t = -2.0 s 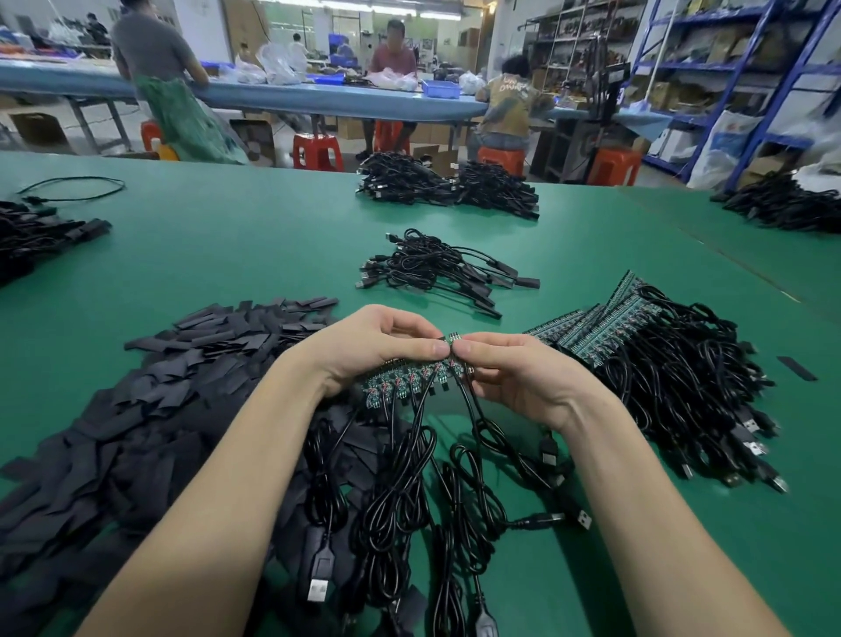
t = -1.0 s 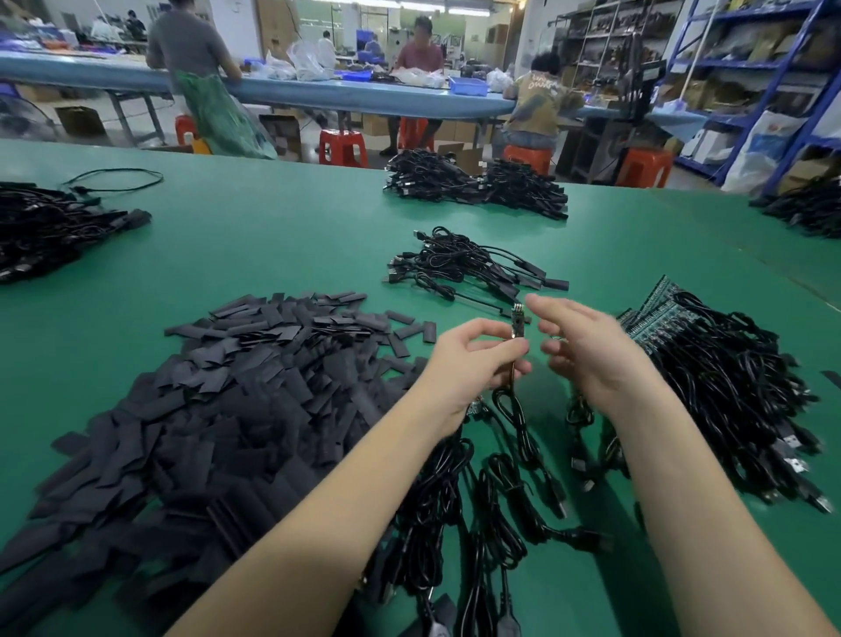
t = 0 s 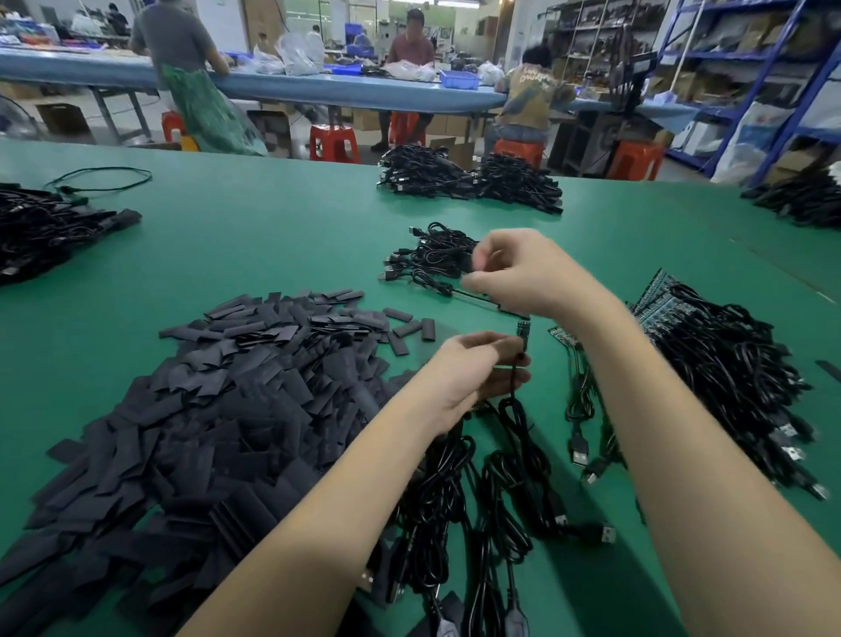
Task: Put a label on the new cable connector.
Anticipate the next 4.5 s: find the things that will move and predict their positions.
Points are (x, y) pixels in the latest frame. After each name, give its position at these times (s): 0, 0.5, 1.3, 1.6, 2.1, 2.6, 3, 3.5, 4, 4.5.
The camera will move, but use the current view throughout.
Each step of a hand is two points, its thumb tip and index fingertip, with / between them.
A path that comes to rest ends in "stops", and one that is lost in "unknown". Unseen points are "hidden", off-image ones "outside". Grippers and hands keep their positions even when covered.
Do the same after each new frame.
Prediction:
black USB cable with small board: (522, 436) (513, 434) (505, 435) (492, 438) (492, 431) (488, 412) (486, 410) (485, 408) (490, 400) (492, 395)
flat black label sleeve: (467, 330) (548, 296) (533, 298) (525, 319) (516, 322) (534, 307) (523, 310) (519, 309) (508, 294) (510, 290)
left hand: (519, 344)/(521, 345) (506, 335)/(511, 338) (495, 334)/(503, 339) (492, 353)/(495, 357) (495, 351)/(491, 350) (498, 335)/(500, 322) (500, 336)/(502, 327) (500, 330)/(493, 319) (496, 321)/(491, 311) (503, 319)/(494, 306)
right hand: (464, 279)/(475, 276) (546, 295)/(550, 281) (530, 306)/(524, 287) (523, 326)/(520, 303) (517, 334)/(508, 311) (531, 306)/(524, 301) (518, 309)/(508, 307) (512, 307)/(501, 304) (505, 294)/(510, 276) (511, 284)/(519, 271)

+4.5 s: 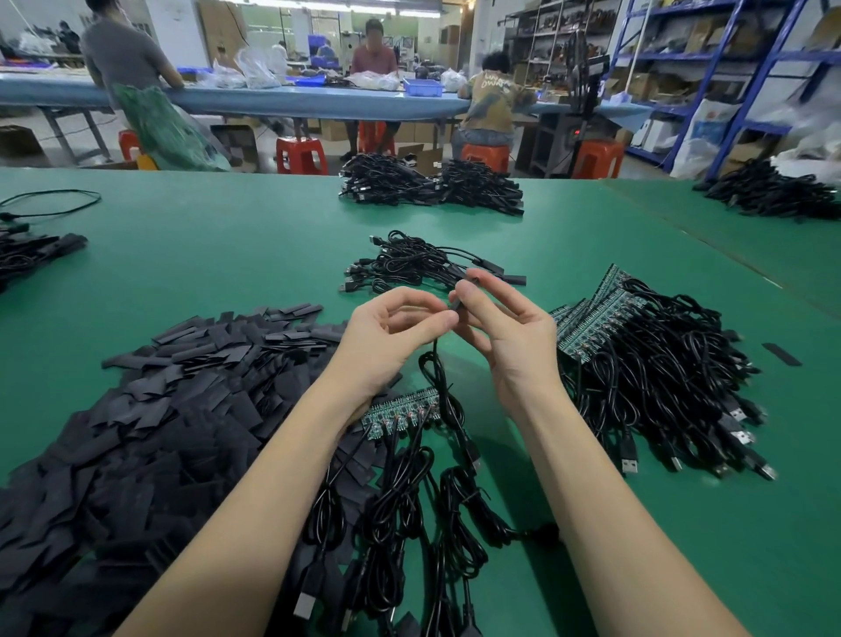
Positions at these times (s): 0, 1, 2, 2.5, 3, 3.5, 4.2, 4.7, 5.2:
green circuit board strip with cables: (401, 412) (401, 412) (408, 404) (407, 392) (394, 391) (403, 418) stops
black USB cable with small board: (447, 403) (421, 273) (412, 284) (412, 284) hidden hidden hidden hidden hidden
black USB cable with small board: (473, 503) (473, 503) (473, 503) (481, 497) (474, 497) (477, 453) (471, 465) (474, 471) (432, 446)
flat black label sleeve: (459, 296) (470, 310) (476, 306) (476, 306) hidden hidden hidden hidden hidden
flat black label sleeve: hidden hidden hidden hidden hidden hidden (381, 340) (389, 337) (480, 307)
left hand: (454, 326)/(444, 313) (395, 286)/(402, 290) (439, 332)/(433, 338) (440, 366)/(438, 365) (429, 366)/(431, 361) (439, 372)/(435, 359) (487, 367)/(481, 358) (470, 379)/(473, 368) (446, 346)/(443, 337)
right hand: (459, 290)/(466, 276) (501, 299)/(499, 299) (435, 384)/(435, 377) (443, 363)/(441, 354) (433, 361)/(415, 355) (455, 324)/(462, 313) (449, 301)/(447, 302) (390, 348)/(401, 324) (485, 296)/(487, 302)

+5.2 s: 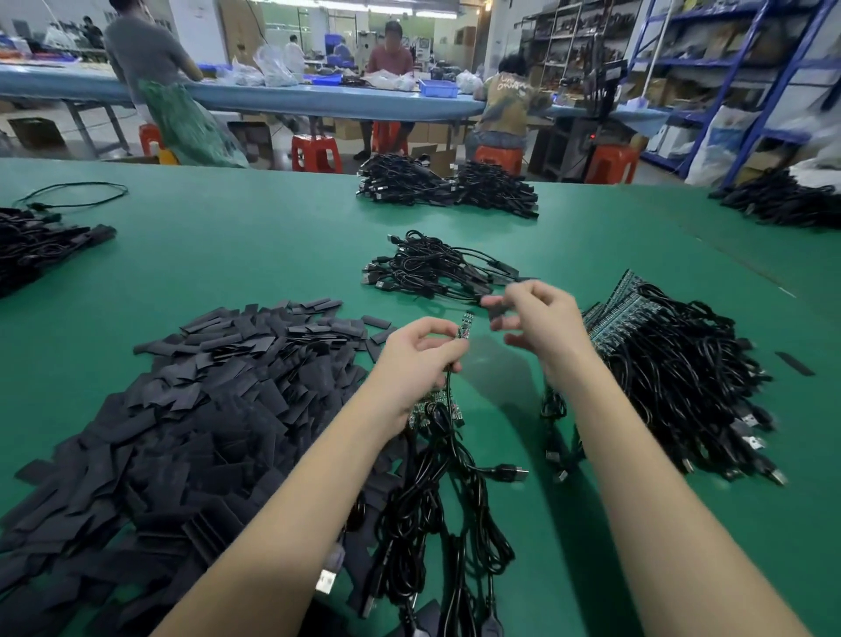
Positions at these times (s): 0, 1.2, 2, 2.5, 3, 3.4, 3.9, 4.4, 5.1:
black USB cable with small board: (449, 440) (444, 442) (442, 427) (441, 425) (443, 425) (445, 425) (444, 425) (448, 419) (445, 284)
flat black label sleeve: (499, 307) (485, 320) (479, 321) (473, 325) (469, 329) (464, 332) (458, 331) (470, 321) (483, 311)
left hand: (464, 344)/(462, 336) (448, 363)/(457, 355) (457, 351)/(451, 340) (457, 352)/(455, 344) (460, 351)/(450, 339) (461, 353)/(452, 339) (459, 349)/(455, 343) (467, 344)/(453, 332) (461, 283)/(451, 268)
right hand: (503, 297)/(506, 303) (482, 321)/(473, 306) (474, 320)/(468, 319) (465, 323)/(460, 328) (462, 328)/(454, 329) (463, 319)/(467, 300) (457, 323)/(463, 307) (466, 315)/(471, 299) (543, 286)/(541, 292)

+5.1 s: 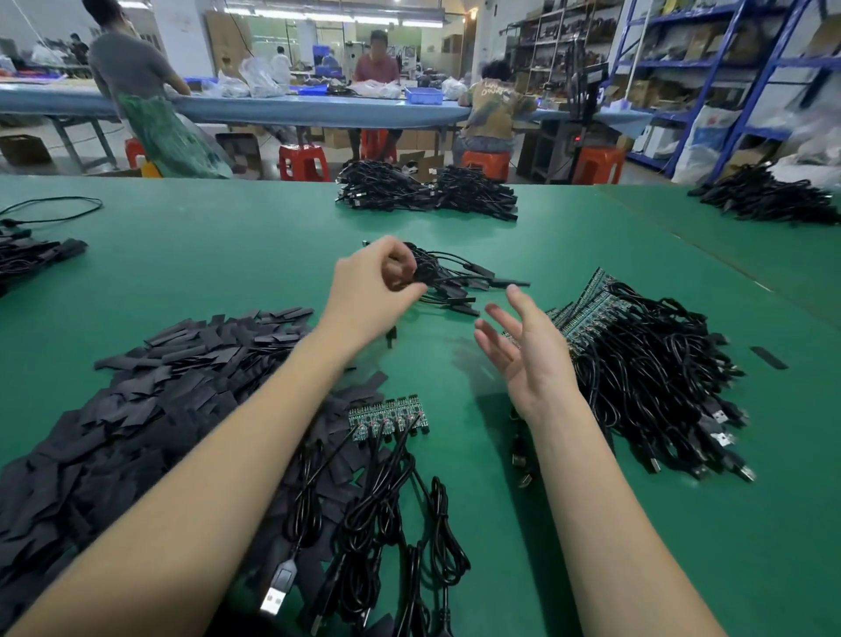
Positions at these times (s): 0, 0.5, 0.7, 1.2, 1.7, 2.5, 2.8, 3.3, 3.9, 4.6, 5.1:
green circuit board strip with cables: (388, 418) (388, 418) (388, 418) (382, 416) (369, 398) (344, 419) (324, 421) stops
black USB cable with small board: (392, 483) (392, 483) (392, 483) (392, 483) (384, 475) (387, 469) (403, 445) (406, 455) (397, 451) (386, 439) (385, 439)
flat black label sleeve: hidden hidden hidden hidden hidden hidden hidden (337, 346) (355, 334) (432, 345) (429, 338)
left hand: (424, 288)/(413, 273) (394, 288)/(395, 273) (401, 290)/(395, 277) (407, 364)/(404, 364) (403, 372)/(403, 369) (415, 380)/(407, 372) (413, 332)/(417, 335) (452, 373)/(444, 366) (428, 376)/(431, 365) (409, 355)/(414, 350) (409, 355)/(414, 352)
right hand: (505, 288)/(507, 294) (476, 310)/(475, 311) (466, 314)/(463, 315) (402, 406)/(410, 396) (407, 376)/(404, 367) (414, 361)/(414, 344) (410, 333)/(419, 322) (389, 313)/(391, 314) (373, 336)/(364, 333) (420, 363)/(425, 356) (416, 348)/(428, 351)

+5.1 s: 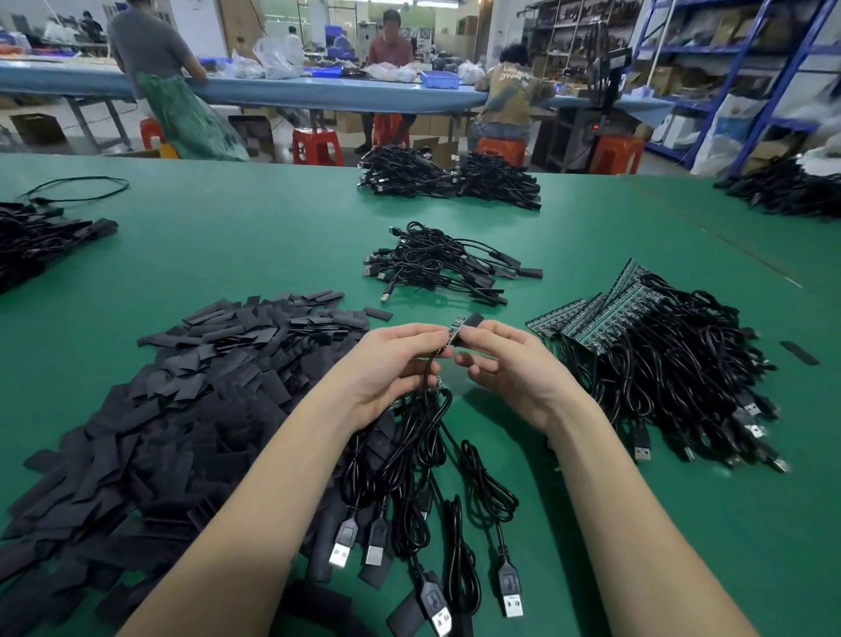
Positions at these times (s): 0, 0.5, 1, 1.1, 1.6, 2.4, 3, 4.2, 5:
green circuit board strip with cables: (402, 394) (402, 394) (402, 394) (402, 394) (402, 394) (402, 394) (402, 394) (402, 394) (421, 319)
black USB cable with small board: (423, 420) (423, 419) (420, 420) (421, 419) (417, 416) (421, 412) (425, 412) (433, 402) (504, 383)
flat black label sleeve: (470, 323) (490, 304) (490, 315) (491, 319) (477, 323) (470, 315) (469, 321) (455, 323) (486, 273)
left hand: (447, 339)/(452, 337) (450, 342)/(457, 339) (453, 349)/(458, 344) (453, 353)/(459, 347) (447, 354)/(455, 346) (452, 333)/(438, 330) (449, 356)/(448, 345) (455, 334)/(445, 334) (446, 329)/(444, 318)
right hand: (455, 333)/(467, 336) (483, 306)/(481, 298) (484, 317)/(480, 310) (483, 323)/(482, 312) (472, 333)/(472, 316) (463, 324)/(460, 307) (465, 326)/(461, 316) (454, 312)/(446, 302) (487, 339)/(474, 326)

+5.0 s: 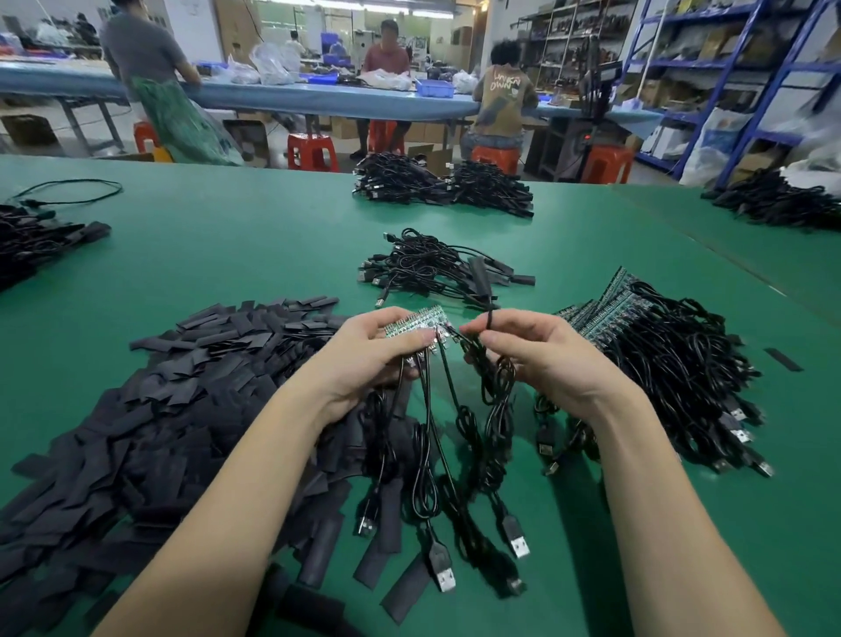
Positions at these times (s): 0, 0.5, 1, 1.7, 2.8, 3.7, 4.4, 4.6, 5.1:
green circuit board strip with cables: (417, 324) (407, 325) (414, 319) (410, 355) (418, 339) (412, 363) hidden hidden hidden
black USB cable with small board: (497, 387) (494, 394) (461, 403) (458, 297) (433, 279) (433, 279) hidden hidden hidden
black USB cable with small board: hidden hidden (489, 423) (489, 423) (492, 426) (496, 425) (482, 426) (481, 443) (451, 458)
flat black label sleeve: (480, 280) (507, 295) (472, 315) (526, 256) hidden hidden hidden hidden hidden
left hand: (440, 335)/(438, 323) (423, 331)/(418, 321) (441, 327)/(436, 324) (432, 352)/(418, 340) (435, 334)/(431, 334) (433, 351)/(429, 351) (461, 344)/(452, 329) (468, 362)/(461, 347) (425, 353)/(440, 347)
right hand: (480, 344)/(467, 331) (497, 357)/(489, 358) (466, 363)/(449, 368) (480, 288)/(474, 281) (436, 332)/(435, 331) (481, 316)/(478, 315) (455, 300)/(460, 308) (410, 308)/(412, 311) (372, 335)/(381, 318)

